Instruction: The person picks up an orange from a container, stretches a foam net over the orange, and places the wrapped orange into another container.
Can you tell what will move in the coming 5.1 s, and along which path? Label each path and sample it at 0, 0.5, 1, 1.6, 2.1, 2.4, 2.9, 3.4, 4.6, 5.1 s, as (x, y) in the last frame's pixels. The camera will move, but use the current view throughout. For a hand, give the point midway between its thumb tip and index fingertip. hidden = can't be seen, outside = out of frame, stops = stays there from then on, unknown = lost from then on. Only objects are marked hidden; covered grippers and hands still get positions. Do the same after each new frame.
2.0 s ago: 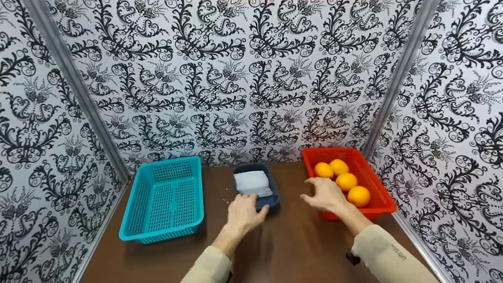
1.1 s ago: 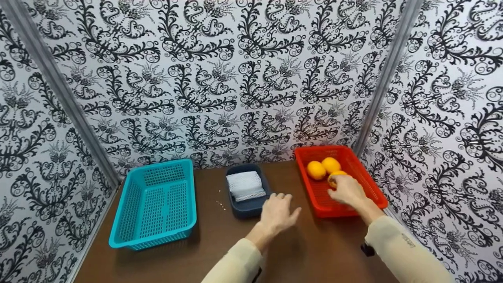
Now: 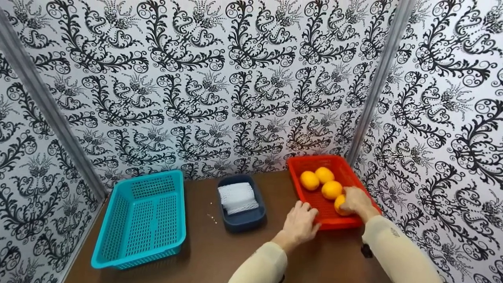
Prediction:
orange: (343, 204) (341, 205) (340, 204) (322, 187) (297, 196) (282, 202) (265, 217) (255, 232) (253, 240) (253, 241)
left hand: (318, 222) (320, 225) (319, 224) (305, 208) (288, 207) (279, 210) (265, 220) (256, 235) (243, 218) (238, 195)
right hand: (345, 201) (339, 205) (342, 207) (321, 189) (297, 197) (283, 204) (265, 218) (257, 233) (255, 240) (254, 240)

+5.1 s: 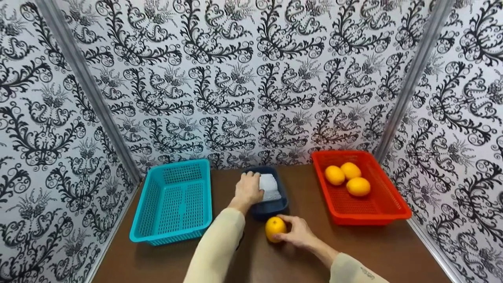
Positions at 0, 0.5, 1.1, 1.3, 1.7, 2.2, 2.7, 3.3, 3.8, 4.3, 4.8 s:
white foam net: (266, 184) (265, 182) (265, 180) (264, 180) (264, 176) (262, 182) (265, 190) (267, 202) (266, 215) (269, 219) (271, 219)
left hand: (262, 185) (260, 184) (257, 181) (255, 180) (257, 178) (253, 183) (255, 189) (257, 199) (257, 210) (260, 203) (277, 207)
right hand: (276, 229) (276, 227) (277, 226) (276, 226) (276, 228) (275, 229) (279, 219) (279, 201) (274, 211) (281, 206) (280, 205)

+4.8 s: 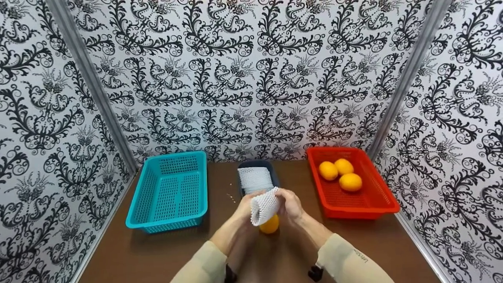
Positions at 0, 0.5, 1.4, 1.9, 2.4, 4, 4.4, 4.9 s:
orange: (269, 224) (269, 224) (269, 224) (268, 220) (268, 218) (266, 202) (268, 195) (267, 194)
white foam net: (266, 206) (269, 201) (268, 215) (268, 218) (269, 216) (266, 204) (269, 199) (268, 197)
left hand: (271, 198) (261, 197) (259, 211) stops
right hand: (275, 196) (273, 196) (275, 209) (276, 214) (278, 211) (269, 205) (276, 197) (275, 195)

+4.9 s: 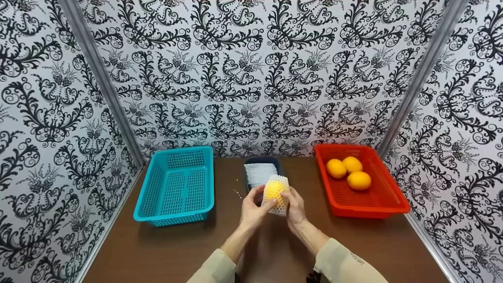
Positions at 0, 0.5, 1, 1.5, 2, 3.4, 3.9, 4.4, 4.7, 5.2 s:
orange: (274, 192) (267, 192) (238, 177) (192, 169) (185, 182) hidden (170, 175) stops
white foam net: (275, 195) (268, 191) (241, 175) (195, 168) (187, 182) (171, 176) stops
left hand: (273, 195) (269, 195) (242, 180) (195, 173) (182, 184) (194, 179) (221, 182) (257, 192) (278, 201) (306, 207)
right hand: (282, 192) (272, 193) (250, 188) (218, 208) (203, 218) (228, 201) (271, 183) (307, 172) (323, 174) (351, 175)

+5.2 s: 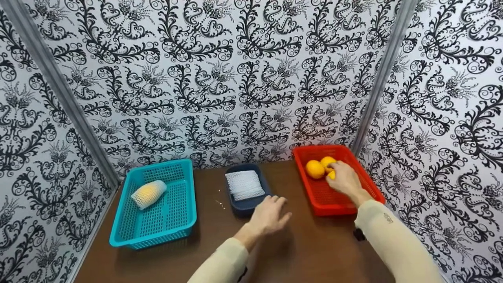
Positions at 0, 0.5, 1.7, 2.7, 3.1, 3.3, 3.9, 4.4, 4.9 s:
orange: (334, 175) (335, 178) (334, 178) (335, 177) (319, 174) (303, 182) (267, 220) (265, 230) (264, 231)
left hand: (289, 210) (312, 206) (323, 210) (318, 207) (303, 196) (296, 196) (270, 224) (268, 234) (257, 230)
right hand: (329, 174) (337, 178) (333, 182) (335, 180) (316, 177) (301, 185) (265, 223) (266, 231) (264, 235)

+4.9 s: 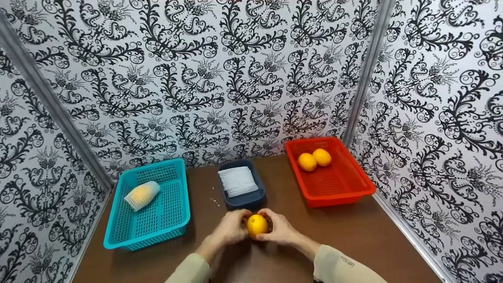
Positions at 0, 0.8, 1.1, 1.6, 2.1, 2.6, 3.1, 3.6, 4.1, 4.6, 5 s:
white foam net: (237, 179) (237, 179) (240, 179) (241, 175) (239, 170) (235, 175) (236, 184) (237, 193) (239, 198) (242, 205) (243, 204)
left hand: (251, 225) (231, 184) (230, 185) (229, 178) (227, 171) (222, 176) (221, 184) (223, 192) (225, 198) (229, 202) (229, 196)
right hand: (257, 229) (258, 229) (259, 231) (259, 229) (258, 228) (258, 228) (258, 228) (258, 202) (256, 196) (252, 201) (255, 196)

